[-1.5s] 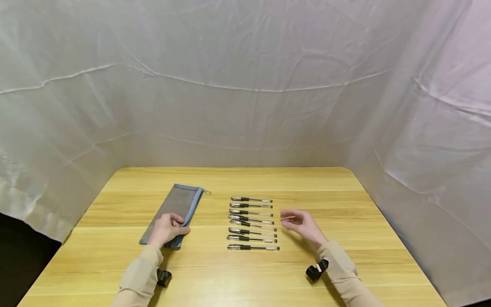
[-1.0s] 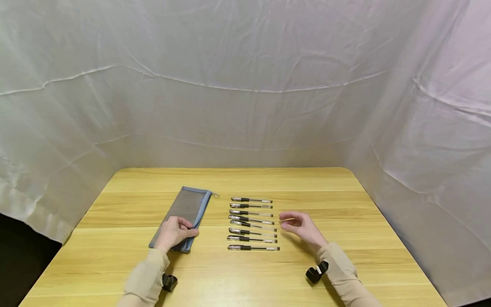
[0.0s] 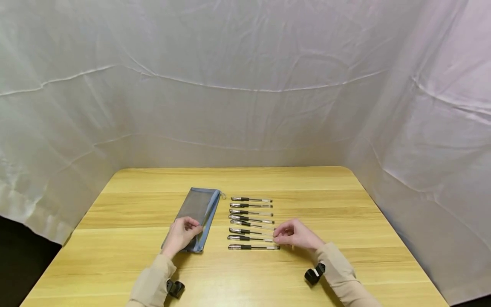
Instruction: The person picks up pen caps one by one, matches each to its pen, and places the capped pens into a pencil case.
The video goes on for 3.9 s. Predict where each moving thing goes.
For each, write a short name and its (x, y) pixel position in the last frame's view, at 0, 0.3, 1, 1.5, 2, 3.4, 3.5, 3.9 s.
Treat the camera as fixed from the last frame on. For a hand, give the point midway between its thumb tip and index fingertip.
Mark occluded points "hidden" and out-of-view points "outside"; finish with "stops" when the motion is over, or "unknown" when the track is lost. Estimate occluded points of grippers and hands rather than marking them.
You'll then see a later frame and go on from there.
black gel pen: (254, 248) (254, 248) (254, 248) (254, 248) (254, 247) (256, 225) (257, 224) hidden
right hand: (276, 240) (272, 247) (266, 250) (266, 251) (267, 249) (263, 238) (261, 237) unknown

